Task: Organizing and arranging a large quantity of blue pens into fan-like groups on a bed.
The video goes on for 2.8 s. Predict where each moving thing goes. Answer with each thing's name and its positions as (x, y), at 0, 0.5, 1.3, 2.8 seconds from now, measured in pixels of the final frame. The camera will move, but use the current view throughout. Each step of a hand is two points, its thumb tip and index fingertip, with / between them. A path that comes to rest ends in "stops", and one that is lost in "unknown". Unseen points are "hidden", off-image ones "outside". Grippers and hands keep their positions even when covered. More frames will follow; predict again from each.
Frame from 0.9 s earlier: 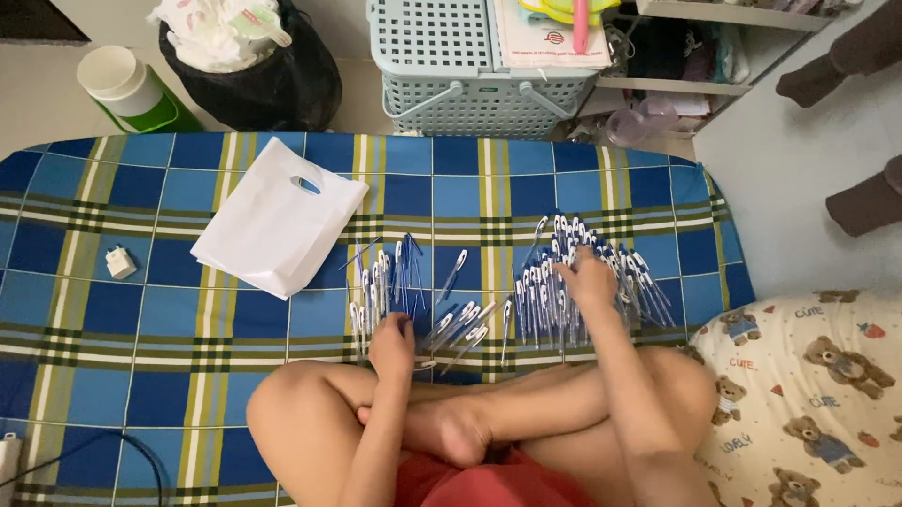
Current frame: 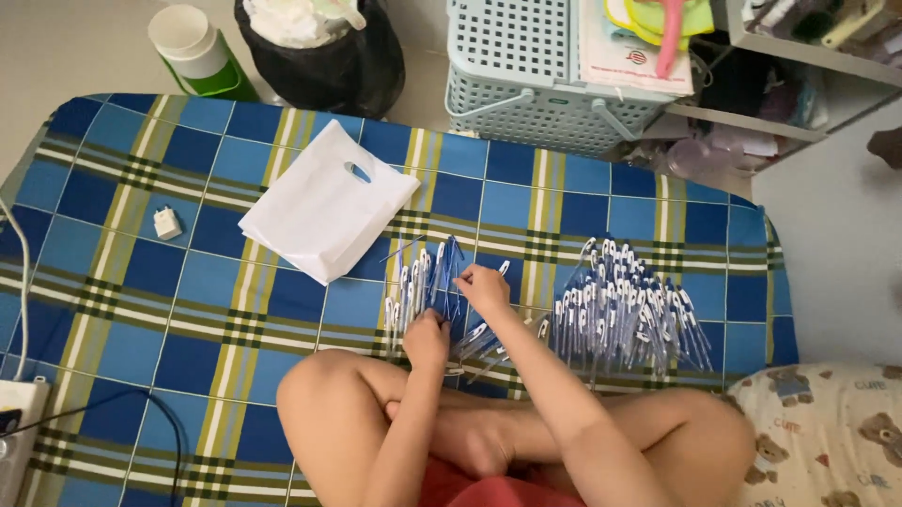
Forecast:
clear pen with blue and white clip: hidden hidden (439, 283) (459, 308)
thin blue pen refill: hidden (448, 281) (518, 291) (498, 294)
left hand: (448, 321)/(438, 322) (446, 311)/(438, 317) (433, 291)/(430, 291) (458, 313)/(460, 302)
right hand: (457, 280)/(461, 280) (448, 272)/(454, 278) (514, 284)/(511, 285) (498, 290)/(499, 291)

